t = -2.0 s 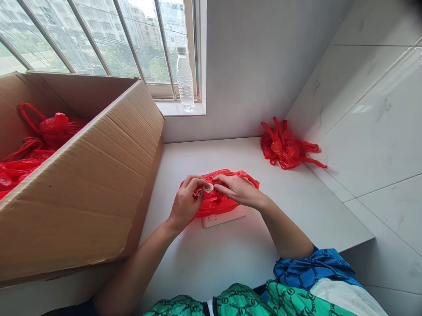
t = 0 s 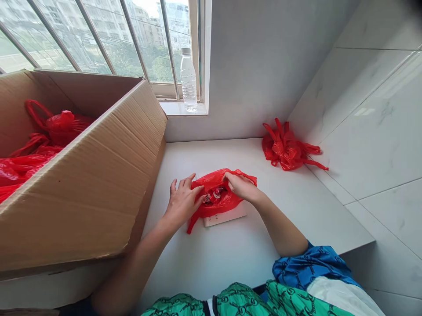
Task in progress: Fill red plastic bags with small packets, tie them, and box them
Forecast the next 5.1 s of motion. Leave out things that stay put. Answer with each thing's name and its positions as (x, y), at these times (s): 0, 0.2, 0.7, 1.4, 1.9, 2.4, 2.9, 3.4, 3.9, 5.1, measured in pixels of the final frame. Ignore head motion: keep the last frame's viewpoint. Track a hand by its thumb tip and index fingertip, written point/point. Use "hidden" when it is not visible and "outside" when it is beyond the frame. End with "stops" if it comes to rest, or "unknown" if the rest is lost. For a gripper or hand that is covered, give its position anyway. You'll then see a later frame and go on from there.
red plastic bag: (218, 193) (217, 193) (216, 189) (217, 188) (217, 187) (221, 187) (226, 189) (222, 194) (226, 193) (216, 188)
left hand: (202, 194)/(203, 190) (202, 198)/(201, 181) (199, 193)/(199, 174) (193, 192)/(193, 163) (195, 193)/(193, 165) (199, 197)/(199, 177) (200, 195)/(204, 178) (199, 196)/(187, 160) (189, 202)/(188, 177) (212, 164)/(206, 137)
right hand: (230, 184)/(224, 184) (232, 184)/(224, 181) (224, 181)/(217, 168) (226, 180)/(218, 161) (229, 178)/(221, 157) (248, 178)/(241, 159) (214, 200)/(208, 196) (225, 183)/(226, 184) (278, 186)/(282, 191) (211, 158)/(203, 156)

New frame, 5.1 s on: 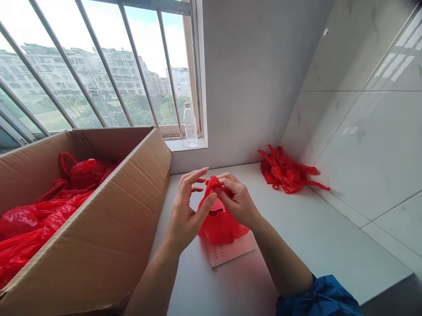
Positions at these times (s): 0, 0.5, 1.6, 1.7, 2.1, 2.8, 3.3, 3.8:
red plastic bag: (221, 219) (226, 222) (223, 224) (222, 221) (219, 221) (224, 241) (223, 238) (223, 232)
left hand: (215, 196)/(209, 173) (222, 200)/(221, 211) (211, 187)/(216, 185) (207, 185)/(209, 182) (194, 188)/(192, 184) (220, 224)/(219, 214) (219, 222)/(218, 213) (218, 218)/(219, 210)
right hand: (214, 191)/(207, 189) (219, 192)/(211, 177) (226, 205)/(223, 208) (231, 212)/(228, 215) (256, 233)/(248, 228) (221, 235)/(219, 209) (219, 232)/(217, 210) (217, 230)/(218, 209)

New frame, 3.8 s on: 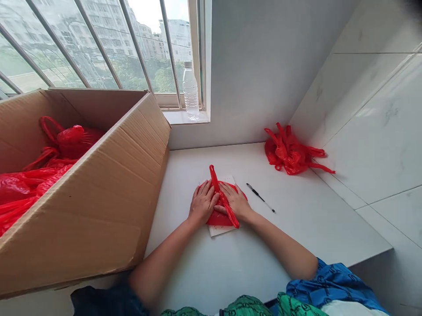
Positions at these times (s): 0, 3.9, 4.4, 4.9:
red plastic bag: (221, 207) hidden hidden (68, 145)
red plastic bag: hidden (299, 145) (294, 144) (273, 145)
bunch of red plastic bags: (290, 152) (274, 154) (275, 163) (275, 163)
right hand: (215, 205)/(217, 186) (265, 159)/(274, 151) (291, 153)/(294, 151) (291, 135)/(282, 135)

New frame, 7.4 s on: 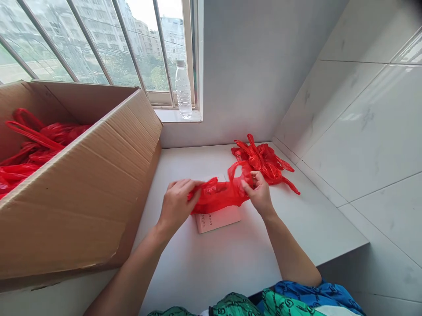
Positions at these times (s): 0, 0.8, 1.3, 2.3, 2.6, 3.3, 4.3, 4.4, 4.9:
red plastic bag: (219, 195) (209, 207) (213, 206) (213, 205) (207, 207) (207, 204) (207, 208) stops
small red packet with white label: hidden hidden hidden hidden hidden (204, 199) (206, 198) (208, 199) (210, 206)
left hand: (199, 188)/(203, 185) (182, 215)/(183, 228) (197, 212)/(194, 226) (192, 212)/(193, 195) (203, 206)/(201, 201) (190, 206)/(198, 206) (207, 197)/(200, 201) (210, 198)/(203, 203) (210, 198)/(201, 211)
right hand: (242, 181)/(247, 177) (216, 208)/(219, 207) (241, 191)/(235, 193) (234, 206)/(234, 192) (215, 206)/(213, 197) (216, 199)/(213, 198) (210, 201)/(209, 200) (213, 195)/(213, 201) (213, 197)/(218, 205)

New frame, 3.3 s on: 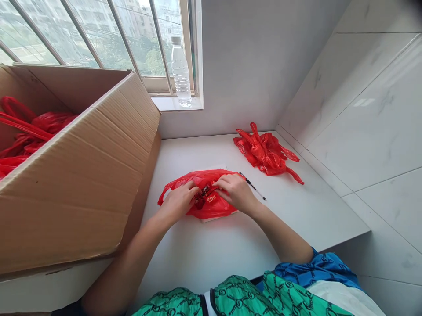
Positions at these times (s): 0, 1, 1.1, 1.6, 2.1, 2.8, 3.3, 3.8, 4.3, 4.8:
small red packet with white label: (206, 190) (207, 189) (210, 190) (212, 197) (210, 191) (210, 189) (214, 184) (222, 185) (220, 184) (216, 190)
left hand: (192, 197)/(199, 196) (209, 188)/(202, 192) (212, 189)/(204, 194) (211, 190)/(203, 202) (205, 186)/(200, 196) (202, 189)/(196, 201) (193, 183)/(196, 180) (206, 199)/(212, 195) (203, 198)/(208, 188) (209, 196)/(210, 191)
right hand: (218, 190)/(214, 189) (212, 192)/(211, 190) (215, 186)/(215, 192) (215, 188)/(220, 196) (214, 192)/(208, 190) (217, 190)/(218, 196) (219, 184)/(218, 190) (228, 186)/(223, 184) (224, 184)/(221, 187) (214, 197)/(213, 194)

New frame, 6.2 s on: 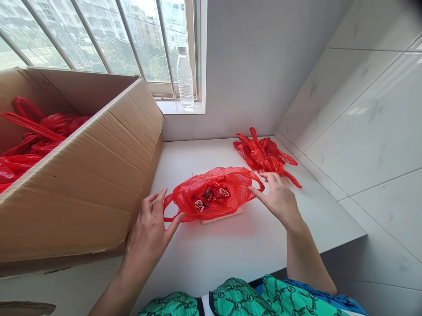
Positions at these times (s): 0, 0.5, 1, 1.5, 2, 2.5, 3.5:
left hand: (179, 212)/(167, 192) (180, 170)/(174, 155) (215, 184)/(201, 156) (207, 180)/(207, 184) (207, 174)/(209, 170) (189, 171)/(189, 168) (209, 198)/(211, 191)
right hand: (252, 187)/(260, 179) (264, 146)/(262, 145) (209, 162)/(201, 169) (215, 167)/(211, 179) (219, 172)/(214, 173) (238, 202)/(248, 205) (209, 204)/(212, 180)

